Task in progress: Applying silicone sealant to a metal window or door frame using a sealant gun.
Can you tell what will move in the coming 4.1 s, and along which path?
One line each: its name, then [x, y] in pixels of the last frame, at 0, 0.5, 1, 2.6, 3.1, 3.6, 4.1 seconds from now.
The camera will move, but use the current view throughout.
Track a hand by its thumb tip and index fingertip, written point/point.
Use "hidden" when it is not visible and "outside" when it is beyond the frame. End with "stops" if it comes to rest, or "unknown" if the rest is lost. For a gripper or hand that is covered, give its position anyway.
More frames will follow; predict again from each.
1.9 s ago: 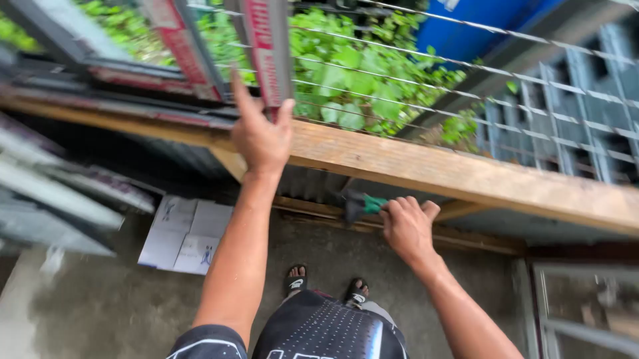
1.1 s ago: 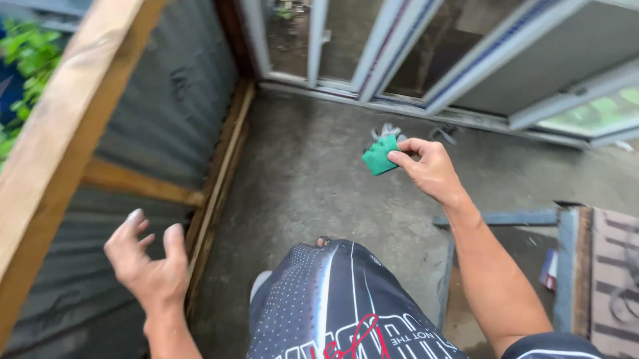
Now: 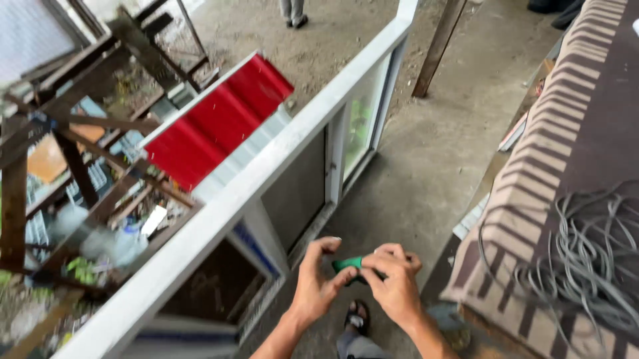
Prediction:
green and black work glove: [348, 267] [333, 173] [379, 102] outside outside outside outside
left hand: [350, 270]/[332, 248] [331, 175]/[329, 165] [380, 100]/[383, 107] outside outside unknown
right hand: [357, 271]/[359, 266] [338, 169]/[337, 160] [386, 93]/[385, 86] outside outside outside outside

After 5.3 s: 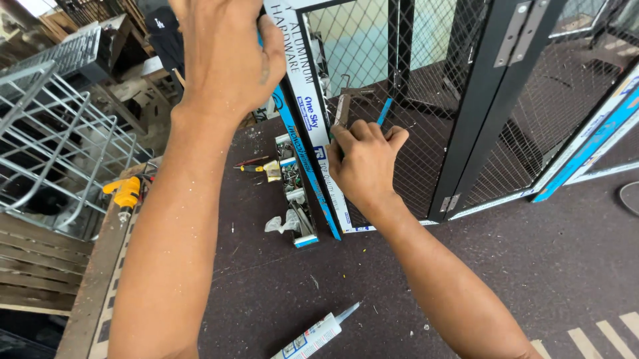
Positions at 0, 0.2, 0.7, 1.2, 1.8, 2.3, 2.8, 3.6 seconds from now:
green and black work glove: [339, 152] [367, 182] [413, 257] [389, 258] [388, 257] [405, 263] [407, 279] [404, 286]
left hand: [256, 29]/[268, 6] [256, 27]/outside [402, 275]/[383, 228] [386, 270]/[380, 263] [372, 269]/[370, 268] [395, 275]/[379, 252] [399, 275]/[393, 269] [391, 294]/[388, 282]
right hand: [336, 143]/[336, 134] [360, 173]/[359, 159] [416, 237]/[397, 227] [403, 244]/[387, 220] [410, 263]/[406, 247] [408, 267]/[405, 257] [415, 275]/[410, 264] [406, 313]/[394, 267]

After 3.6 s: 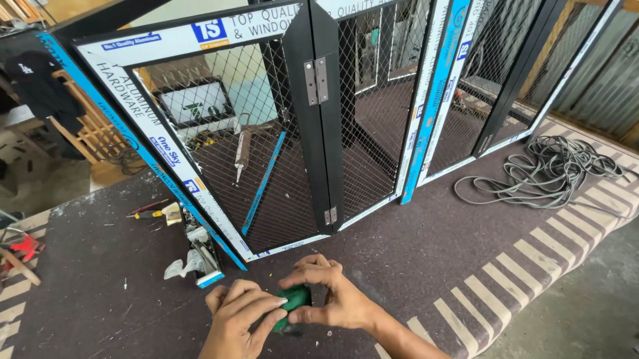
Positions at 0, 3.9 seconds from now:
right hand: [291, 327]/[281, 287] outside

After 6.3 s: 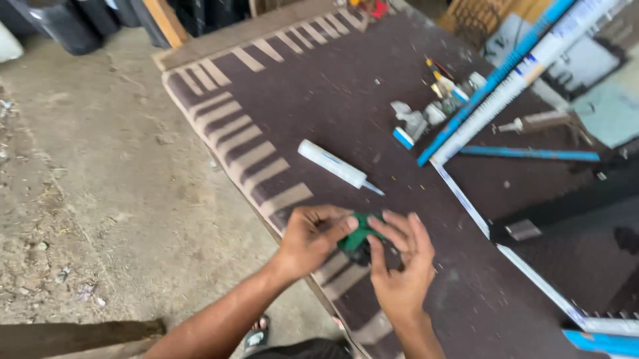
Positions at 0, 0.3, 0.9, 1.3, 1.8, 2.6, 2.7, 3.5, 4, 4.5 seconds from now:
green and black work glove: [357, 237] [274, 247] [220, 251] [242, 239] [241, 196] [253, 215] [250, 214] [294, 220] [405, 205] [464, 195]
left hand: [351, 223]/[354, 223] [273, 231]/[278, 234] [217, 246]/[217, 244] [236, 236]/[237, 234] [237, 193]/[235, 189] [257, 205]/[260, 193] [257, 203]/[254, 190] [294, 219]/[294, 211] [409, 193]/[411, 193] [480, 175]/[481, 169]
right hand: [372, 242]/[417, 217] [302, 242]/[322, 203] [248, 246]/[246, 195] [267, 241]/[271, 186] [295, 259]/[340, 201] [299, 202]/[307, 187] [295, 206]/[308, 194] [304, 227]/[305, 217] [383, 205]/[417, 194] [461, 190]/[471, 180]

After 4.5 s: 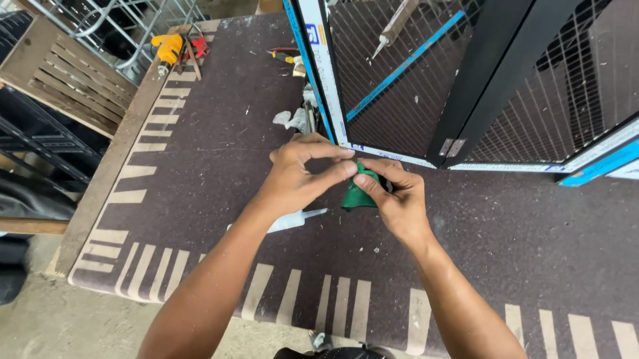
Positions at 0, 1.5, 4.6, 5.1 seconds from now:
green and black work glove: [360, 189] [298, 113] [349, 43] [333, 22]
left hand: [351, 169]/[349, 159] [264, 110]/[297, 121] unknown
right hand: [357, 181]/[356, 163] [303, 118]/[294, 101] [352, 16]/[355, 17] outside

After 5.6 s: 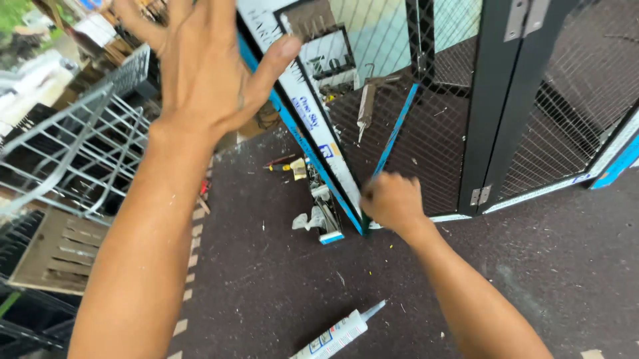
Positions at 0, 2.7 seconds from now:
green and black work glove: [367, 207] [456, 284]
right hand: [365, 200]/[367, 199] [453, 280]/[457, 266]

